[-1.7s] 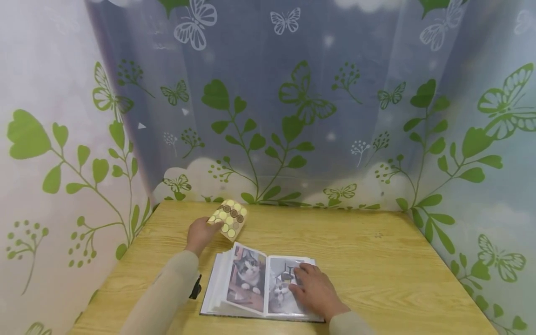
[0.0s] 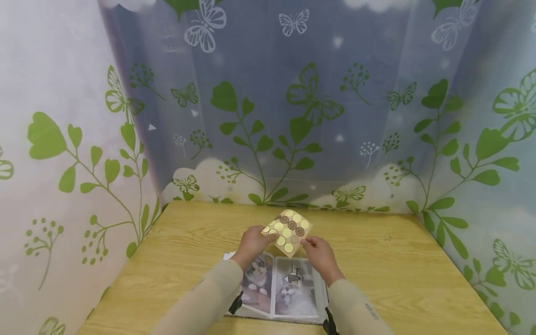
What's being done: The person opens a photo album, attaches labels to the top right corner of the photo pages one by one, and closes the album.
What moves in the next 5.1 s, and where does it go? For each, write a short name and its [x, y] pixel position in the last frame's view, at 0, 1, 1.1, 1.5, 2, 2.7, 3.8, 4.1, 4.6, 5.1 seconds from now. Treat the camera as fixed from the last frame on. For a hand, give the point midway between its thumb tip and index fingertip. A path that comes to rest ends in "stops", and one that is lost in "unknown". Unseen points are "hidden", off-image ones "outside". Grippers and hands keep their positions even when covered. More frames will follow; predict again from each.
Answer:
yellow sheet of round stickers: [288, 232] [294, 231] [293, 232] [291, 227] [287, 227] [283, 218] [279, 220] [282, 221] [280, 223] [285, 224]
left hand: [275, 233] [281, 237] [281, 236] [284, 231] [281, 231] [285, 236] stops
right hand: [301, 238] [301, 234] [300, 236] [298, 240] [295, 234] [290, 234] [292, 236] [292, 237] stops

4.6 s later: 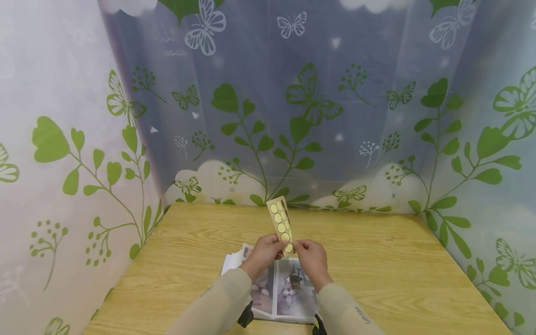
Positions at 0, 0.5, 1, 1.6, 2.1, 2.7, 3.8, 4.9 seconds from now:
yellow sheet of round stickers: [281, 223] [286, 224] [286, 226] [268, 236] [249, 239] stops
round brown sticker: hidden hidden [299, 244] [305, 246] [307, 250] [313, 253] [314, 258] [306, 267]
left hand: [287, 239] [286, 241] [281, 239] [264, 234] [259, 234] [271, 252] [281, 283] [281, 284]
right hand: [293, 239] [296, 240] [299, 239] [306, 242] [308, 244] [312, 247] [311, 254] [304, 263]

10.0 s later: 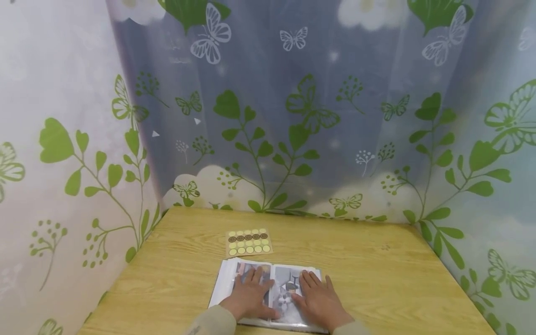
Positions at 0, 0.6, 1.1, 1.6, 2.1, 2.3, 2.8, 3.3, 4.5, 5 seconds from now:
right hand: [294, 278] [298, 278] [301, 277] [300, 275] [298, 277] [298, 277] [296, 278] [295, 276] [310, 279] [313, 279]

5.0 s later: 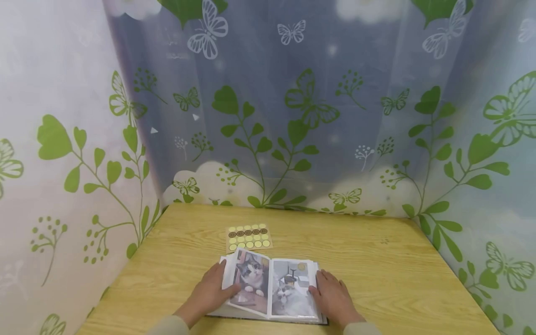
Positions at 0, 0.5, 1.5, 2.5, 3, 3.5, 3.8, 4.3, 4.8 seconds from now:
left hand: [235, 267] [229, 271] [228, 274] [227, 274] [224, 278] [223, 275] [223, 275] [225, 276] [229, 260]
right hand: [312, 274] [311, 275] [302, 276] stops

